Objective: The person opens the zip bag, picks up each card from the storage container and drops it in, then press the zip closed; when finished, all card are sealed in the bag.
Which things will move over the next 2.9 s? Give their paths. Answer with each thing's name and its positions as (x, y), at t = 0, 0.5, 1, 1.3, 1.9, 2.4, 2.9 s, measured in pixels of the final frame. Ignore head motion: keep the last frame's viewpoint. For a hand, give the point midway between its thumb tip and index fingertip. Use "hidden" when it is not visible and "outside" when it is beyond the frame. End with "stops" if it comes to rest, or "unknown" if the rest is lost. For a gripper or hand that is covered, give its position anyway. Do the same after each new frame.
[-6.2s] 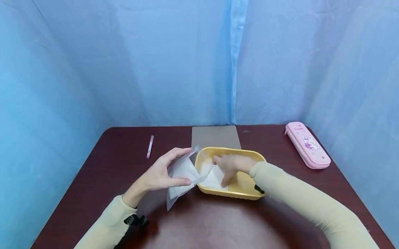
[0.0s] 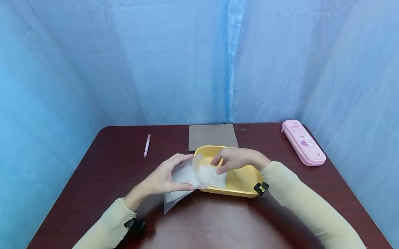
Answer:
white card: (213, 176) (213, 176) (211, 176) (210, 176) (212, 176) (211, 174) (208, 165)

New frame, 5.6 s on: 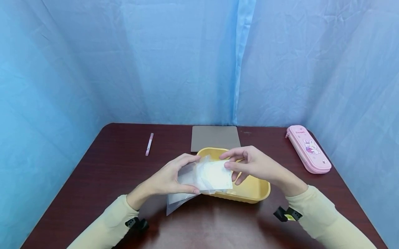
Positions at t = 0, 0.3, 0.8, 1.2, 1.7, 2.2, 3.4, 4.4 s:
right hand: (225, 164) (222, 162) (225, 158) (225, 154) (223, 160) (222, 164) (219, 177) (219, 173)

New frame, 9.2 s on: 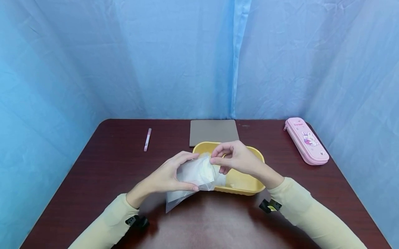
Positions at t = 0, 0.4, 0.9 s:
right hand: (215, 160) (219, 155) (219, 146)

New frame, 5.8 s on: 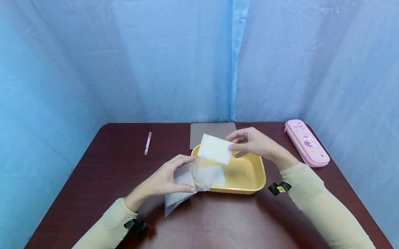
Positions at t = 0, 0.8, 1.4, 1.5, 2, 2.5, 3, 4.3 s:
white card: (216, 149) (223, 167) (217, 168) (215, 168) (209, 169) (203, 171) (201, 171) hidden
right hand: (230, 146) (239, 158) (229, 157) (228, 157) (220, 157) (215, 159) (217, 159) (218, 147)

